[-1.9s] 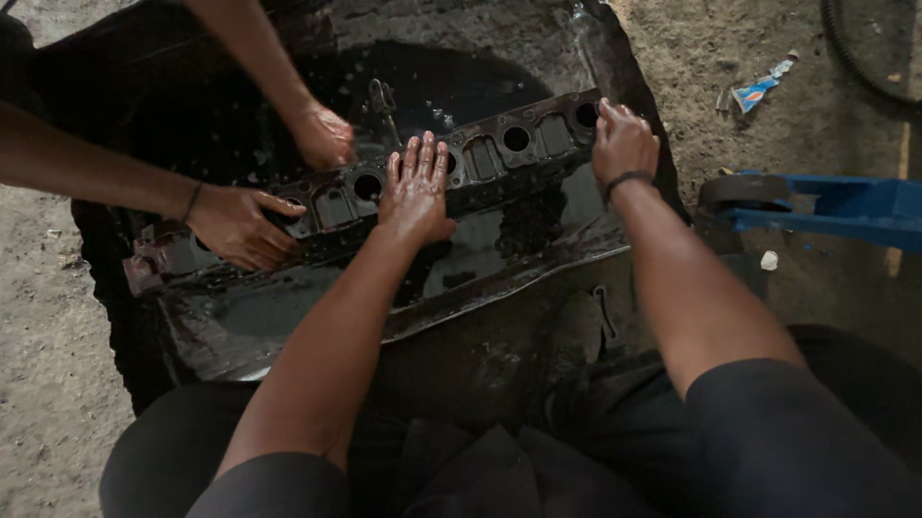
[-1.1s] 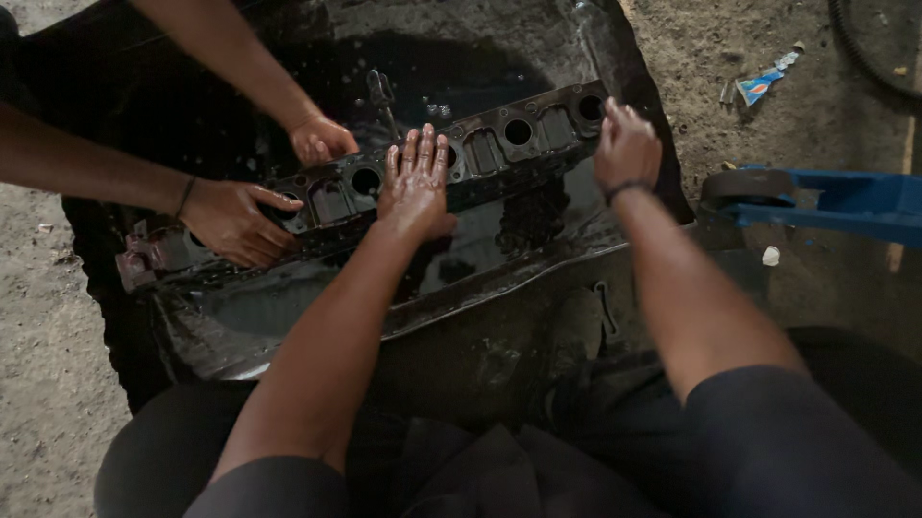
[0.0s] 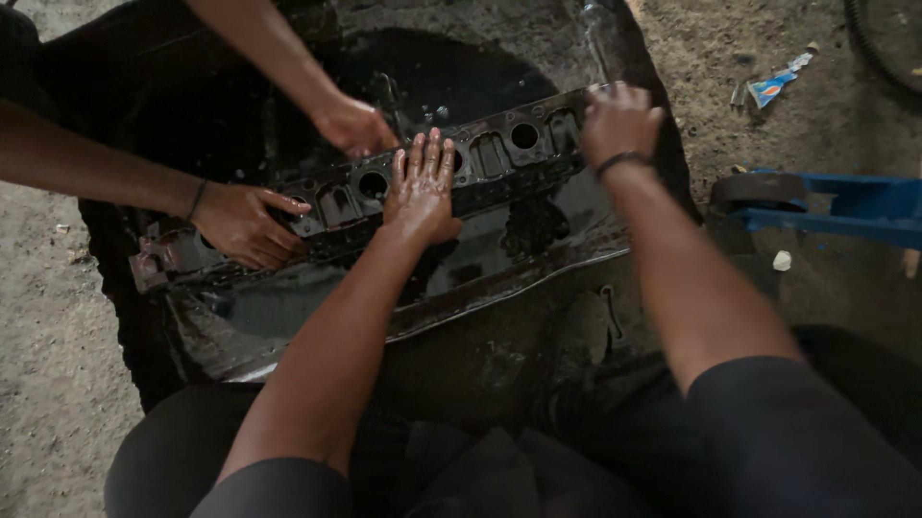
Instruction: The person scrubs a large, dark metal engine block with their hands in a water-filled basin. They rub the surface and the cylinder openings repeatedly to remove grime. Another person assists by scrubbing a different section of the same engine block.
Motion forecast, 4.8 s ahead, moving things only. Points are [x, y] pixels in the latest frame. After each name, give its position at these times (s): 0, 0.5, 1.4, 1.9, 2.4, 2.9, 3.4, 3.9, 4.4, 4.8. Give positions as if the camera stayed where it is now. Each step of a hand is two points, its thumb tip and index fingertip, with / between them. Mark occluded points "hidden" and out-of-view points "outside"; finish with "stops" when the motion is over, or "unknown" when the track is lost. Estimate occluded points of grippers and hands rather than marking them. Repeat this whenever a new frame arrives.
right hand: [594, 105]/[595, 91] [596, 103]/[595, 88] [608, 112]/[606, 92] [570, 124]/[562, 102] [573, 121]/[563, 101] [589, 108]/[582, 88] [566, 123]/[553, 104] [575, 129]/[572, 107] [574, 140]/[576, 114] [564, 151]/[564, 111]

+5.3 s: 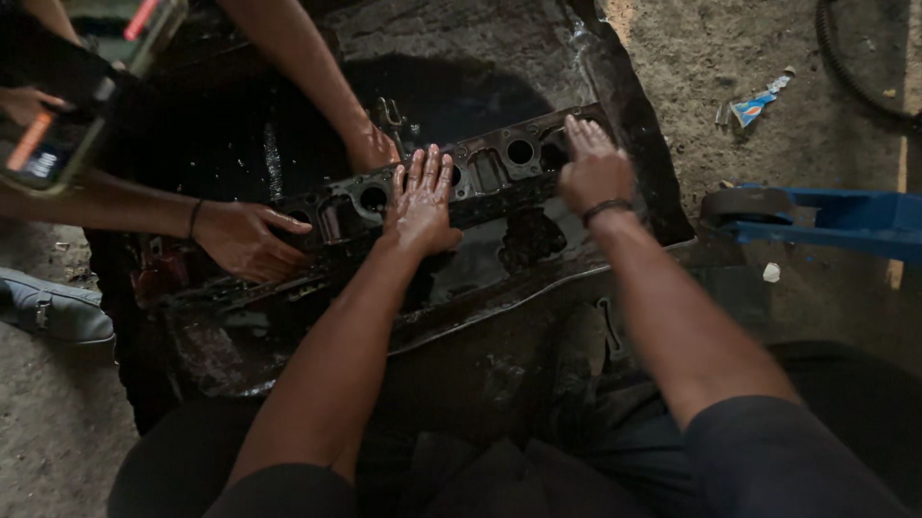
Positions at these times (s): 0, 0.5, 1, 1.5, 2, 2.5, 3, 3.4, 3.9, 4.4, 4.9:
right hand: [575, 162]/[574, 116] [581, 159]/[583, 130] [577, 153]/[580, 124] [575, 157]/[578, 128] [572, 151]/[574, 124] [580, 163]/[583, 135] [581, 163]/[585, 136] [584, 168]/[586, 139] [583, 175]/[586, 145] [586, 168]/[589, 143] [581, 160]/[583, 136]

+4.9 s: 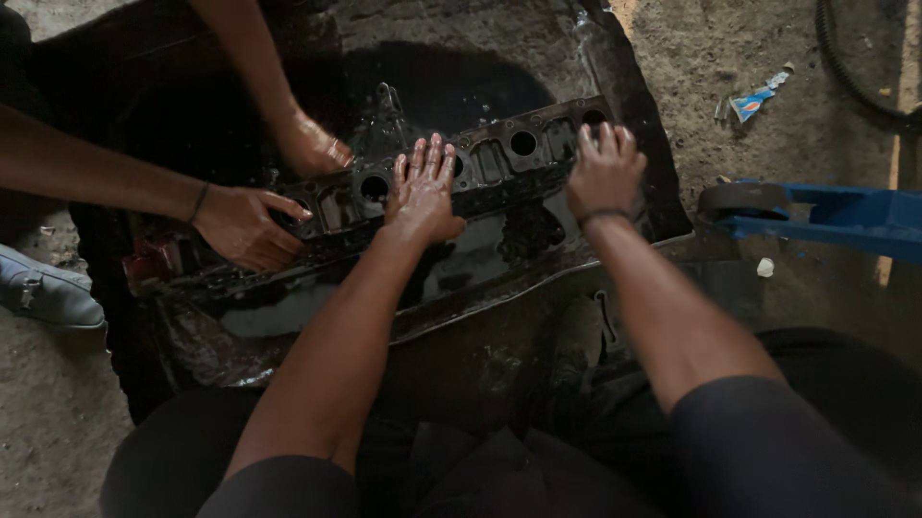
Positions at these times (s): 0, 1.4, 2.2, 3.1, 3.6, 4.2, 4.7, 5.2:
small grey scrubbing pad: hidden [596, 141] [619, 132] [617, 113] [604, 102] [608, 103] [608, 98] [579, 113]
right hand: [582, 151]/[585, 128] [591, 163]/[588, 139] [608, 160]/[606, 125] [620, 148]/[605, 111] [623, 127]/[594, 97] [608, 127]/[595, 100] [607, 121]/[593, 91] [586, 130]/[571, 103]

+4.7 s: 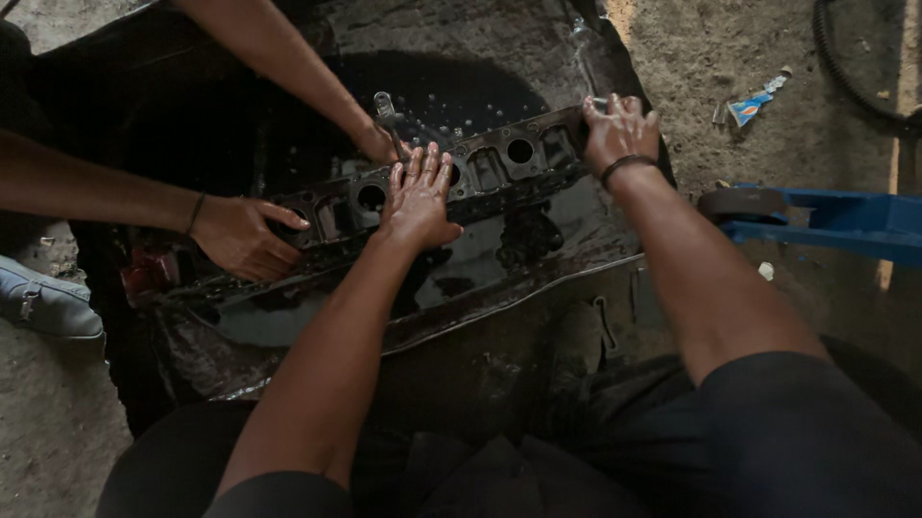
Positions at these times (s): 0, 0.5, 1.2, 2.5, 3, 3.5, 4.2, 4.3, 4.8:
small grey scrubbing pad: [602, 104] [573, 119] [582, 112] [594, 105] [582, 107] [610, 112] [582, 121] [607, 138] [609, 152]
right hand: [601, 127]/[587, 97] [581, 136]/[565, 109] [582, 137]/[573, 107] [576, 142]/[580, 101] [581, 139]/[568, 104] [582, 136]/[580, 110] [577, 151]/[569, 115] [582, 162]/[575, 128] [580, 175]/[578, 139]

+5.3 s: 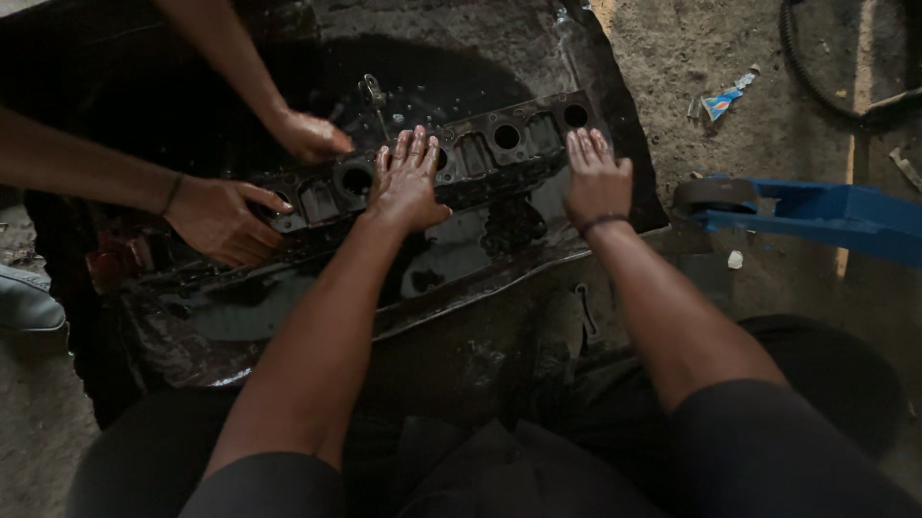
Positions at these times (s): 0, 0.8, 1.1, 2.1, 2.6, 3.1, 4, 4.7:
small grey scrubbing pad: [599, 138] [603, 138] [589, 122] [598, 136] [602, 142] [608, 139] hidden hidden
right hand: [580, 167]/[574, 129] [578, 163]/[576, 128] [565, 144]/[566, 110] [573, 160]/[571, 126] [579, 168]/[577, 129] [586, 168]/[588, 131] [598, 159]/[600, 120] [609, 134]/[595, 98]

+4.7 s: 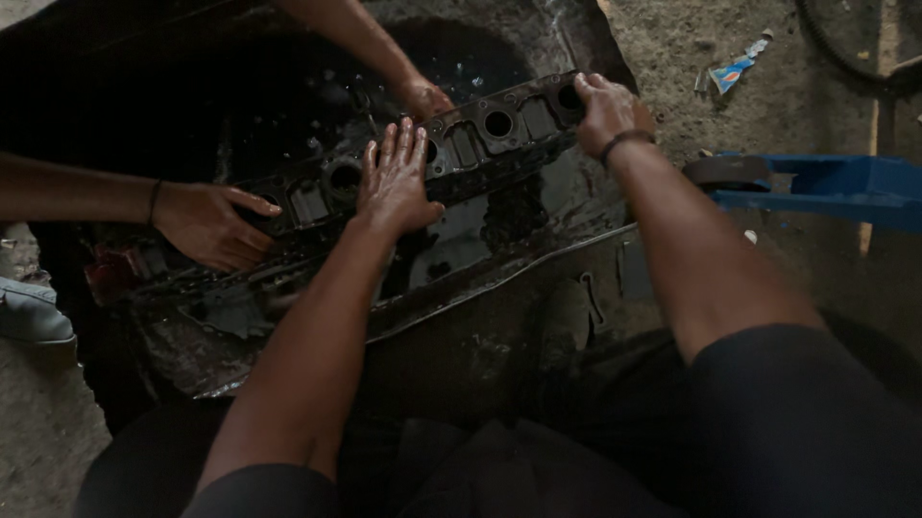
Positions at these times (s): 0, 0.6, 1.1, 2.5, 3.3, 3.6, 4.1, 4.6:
right hand: [599, 112]/[583, 73] [601, 106]/[582, 74] [590, 92]/[578, 71] [603, 117]/[591, 81] [598, 125]/[593, 87] [600, 130]/[594, 90] [596, 134]/[594, 96] [588, 142]/[583, 107]

